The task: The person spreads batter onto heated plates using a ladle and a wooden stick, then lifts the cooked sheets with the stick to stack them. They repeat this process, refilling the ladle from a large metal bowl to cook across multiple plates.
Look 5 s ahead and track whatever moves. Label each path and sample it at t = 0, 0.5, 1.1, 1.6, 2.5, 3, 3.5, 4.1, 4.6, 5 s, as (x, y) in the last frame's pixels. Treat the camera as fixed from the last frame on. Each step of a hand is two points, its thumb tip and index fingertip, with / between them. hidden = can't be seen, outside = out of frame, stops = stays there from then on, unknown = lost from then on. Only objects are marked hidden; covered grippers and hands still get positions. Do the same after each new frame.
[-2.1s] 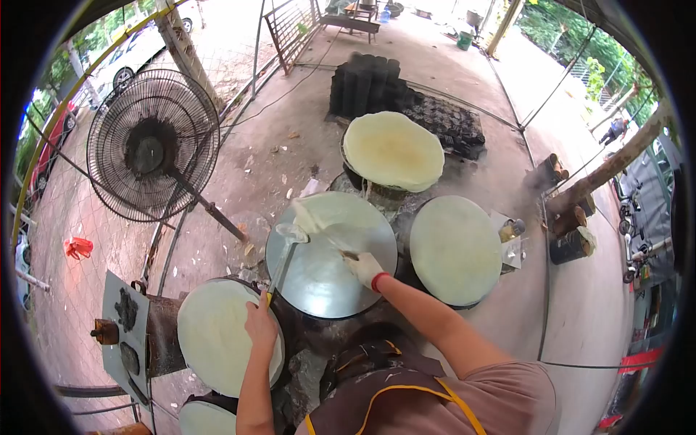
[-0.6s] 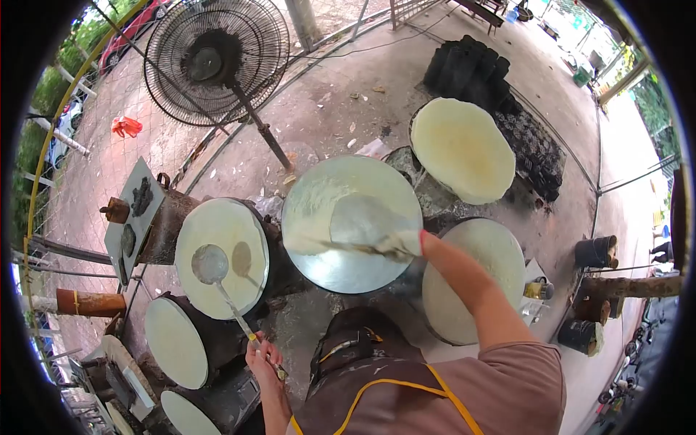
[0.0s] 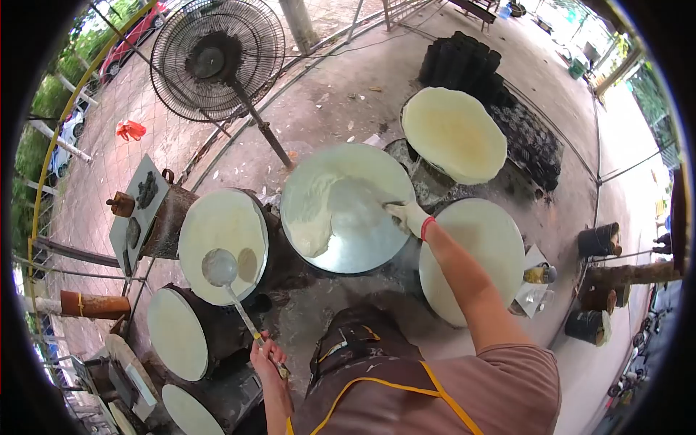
long-handled metal ladle: (238, 306) (218, 327) (202, 341) (234, 347) (291, 334) (267, 327) (272, 322) (288, 314) (314, 318) (310, 315)
flat wooden spreading stick: (386, 206) (308, 285) (328, 286) (331, 304) (402, 268) (408, 257) (386, 292) (398, 232) (385, 230) (390, 247)
left hand: (268, 342)/(266, 334) (229, 363)/(234, 356) (212, 377)/(218, 369) (244, 380)/(249, 378) (301, 379)/(303, 369) (273, 371)/(276, 363) (274, 364)/(277, 355) (291, 356)/(292, 347) (318, 355)/(320, 350) (313, 347)/(312, 354)
right hand: (384, 214)/(385, 219) (313, 300)/(310, 297) (319, 289)/(322, 289) (329, 315)/(334, 311) (404, 283)/(408, 277) (397, 261)/(403, 250) (386, 306)/(389, 294) (396, 238)/(398, 233) (384, 238)/(384, 227) (399, 256)/(394, 251)

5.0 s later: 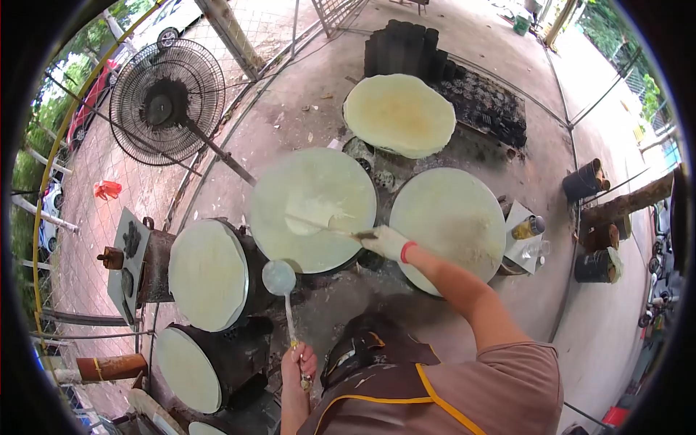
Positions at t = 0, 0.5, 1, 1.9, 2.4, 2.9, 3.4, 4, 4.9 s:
long-handled metal ladle: (289, 315) (296, 273) (283, 286) (275, 187) (235, 223) (204, 373) outside outside (178, 394)
flat wooden spreading stick: (353, 235) (369, 275) (336, 276) (327, 206) (318, 210) (281, 251) (167, 331) (164, 335) (228, 247)
round pale cooked sheet: (188, 370) (188, 370) (188, 370) (188, 370) (188, 370) (188, 370) (188, 370) (174, 373) (201, 281)
left hand: (298, 346)/(299, 353) (321, 298)/(316, 301) (289, 313)/(290, 319) (287, 216)/(279, 213) (250, 253)/(252, 260) (224, 395)/(226, 394) outside outside (189, 409)/(191, 415)
right hand: (363, 241)/(359, 238) (367, 277)/(363, 276) (346, 280)/(344, 270) (325, 210)/(325, 211) (317, 206)/(317, 211) (277, 257)/(279, 255) (167, 338)/(173, 328) (166, 347)/(170, 344) (221, 255)/(231, 244)

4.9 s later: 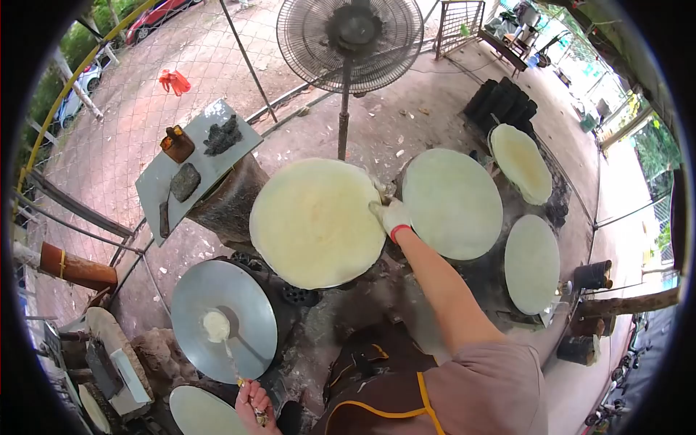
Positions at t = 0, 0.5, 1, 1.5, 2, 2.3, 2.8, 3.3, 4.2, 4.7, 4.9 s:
long-handled metal ladle: (232, 360) (265, 356) (405, 294) (413, 314) outside outside outside outside outside (384, 410) (404, 345)
flat wooden spreading stick: (385, 201) (451, 163) (548, 140) (514, 177) (420, 207) outside outside outside outside (405, 338) (411, 296)
round pale cooked sheet: (316, 223) (368, 203) (535, 148) (522, 164) stops
left hand: (244, 384)/(247, 394) (278, 372)/(281, 379) (414, 320)/(418, 334) (428, 332)/(431, 338) outside outside outside outside outside (407, 419)/(405, 422) (412, 360)/(408, 372)
right hand: (375, 205)/(384, 200) (435, 182)/(430, 180) (559, 149)/(559, 147) (524, 185)/(523, 181) (445, 219)/(434, 201) outside outside outside outside (424, 340)/(409, 332) (426, 302)/(412, 295)

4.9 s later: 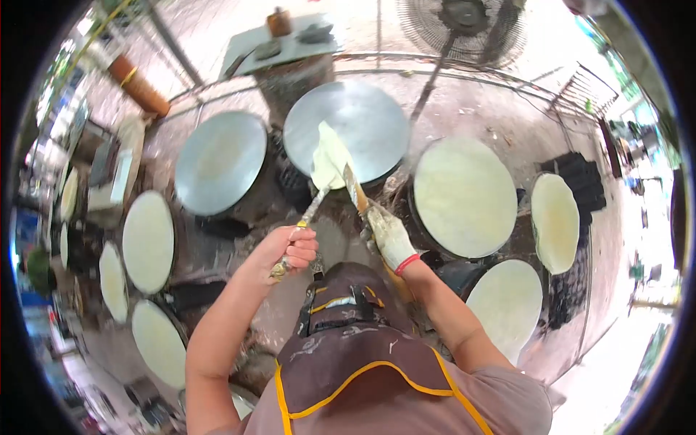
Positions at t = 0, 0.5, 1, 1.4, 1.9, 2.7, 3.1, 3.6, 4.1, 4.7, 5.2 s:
long-handled metal ladle: (312, 207) (356, 105) (356, 106) (338, 100) (311, 93) (281, 121) (266, 129) (261, 140) (290, 172) (290, 182) (240, 166)
flat wooden spreading stick: (361, 203) (390, 169) (379, 151) (364, 137) (362, 140) (343, 127) (344, 125) (370, 110) (370, 123) (395, 146) (300, 183)
left hand: (309, 230)/(296, 236) (343, 138)/(342, 134) (331, 126)/(331, 120) (314, 116)/(315, 111) (281, 116)/(289, 99) (245, 152)/(256, 133) (257, 170)/(254, 159) (266, 179)/(264, 175) (287, 217)/(280, 203) (280, 229)/(274, 213) (228, 220)/(229, 207)
right hand: (369, 217)/(365, 208) (391, 193)/(395, 184) (373, 159)/(376, 162) (359, 142)/(360, 144) (357, 142)/(364, 139) (349, 140)/(350, 137) (352, 131)/(351, 135) (374, 115)/(372, 118) (370, 125)/(368, 129) (389, 144)/(386, 144) (299, 196)/(299, 196)

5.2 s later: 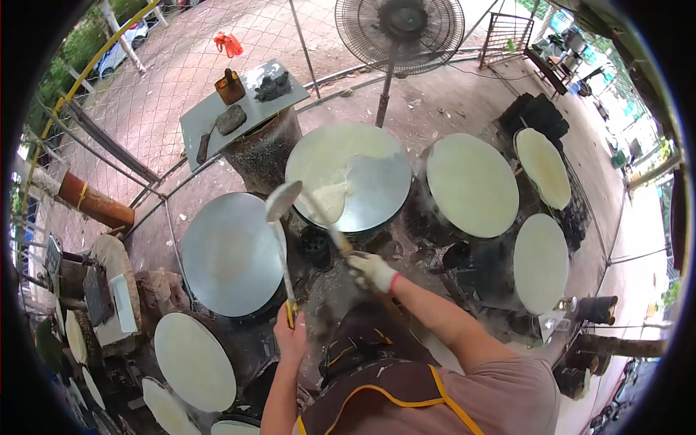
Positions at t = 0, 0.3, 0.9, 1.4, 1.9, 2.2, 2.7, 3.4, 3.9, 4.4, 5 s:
long-handled metal ladle: (283, 256) (214, 294) (232, 333) (301, 315) (365, 283) (361, 278) (347, 277) (370, 267) (365, 215) (355, 227) (236, 239)
flat wooden spreading stick: (344, 245) (334, 256) (357, 256) (400, 229) (416, 247) (408, 169) (394, 193) (401, 177) (394, 224) (383, 225) (286, 227)
left hand: (299, 314)/(292, 302) (252, 345)/(249, 332) (263, 375)/(260, 367) (326, 356)/(331, 349) (390, 330)/(389, 321) (380, 326)/(380, 317) (360, 318)/(360, 312) (379, 293)/(380, 297) (384, 238)/(382, 240) (365, 256)/(368, 255) (252, 268)/(247, 265)
right hand: (351, 258)/(346, 257) (326, 262)/(329, 259) (356, 261)/(357, 263) (402, 237)/(401, 238) (425, 254)/(421, 250) (414, 173)/(415, 171) (399, 199)/(395, 193) (404, 182)/(400, 179) (406, 232)/(399, 231) (400, 231)/(392, 225) (296, 240)/(295, 233)

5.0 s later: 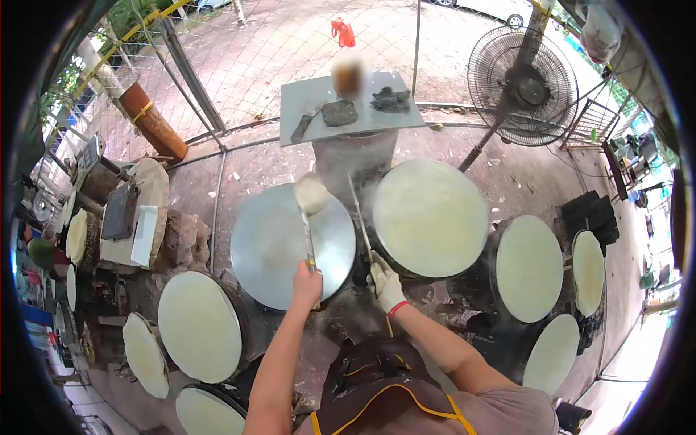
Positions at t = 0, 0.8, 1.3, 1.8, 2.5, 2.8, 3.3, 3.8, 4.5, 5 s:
long-handled metal ladle: (309, 237) (251, 227) (231, 245) (224, 281) (212, 321) (215, 353) (235, 369) (248, 380) (226, 419) (233, 420)
flat wooden spreading stick: (368, 248) (324, 244) (286, 245) (311, 234) (307, 233) (318, 265) (316, 243) (323, 247) (294, 337) (298, 343)
left hand: (315, 272)/(310, 266) (246, 266)/(241, 250) (220, 284)/(219, 263) (221, 326)/(216, 304) (250, 354)/(243, 346) (260, 371)/(254, 367) (278, 382)/(272, 379) (289, 394)/(284, 391) outside outside
right hand: (373, 266)/(372, 257) (326, 255)/(329, 252) (290, 254)/(292, 251) (313, 240)/(318, 237) (312, 233)/(313, 236) (339, 253)/(346, 257) (320, 238)/(326, 242) (331, 245)/(335, 248) (292, 348)/(296, 342) (295, 350)/(301, 345)

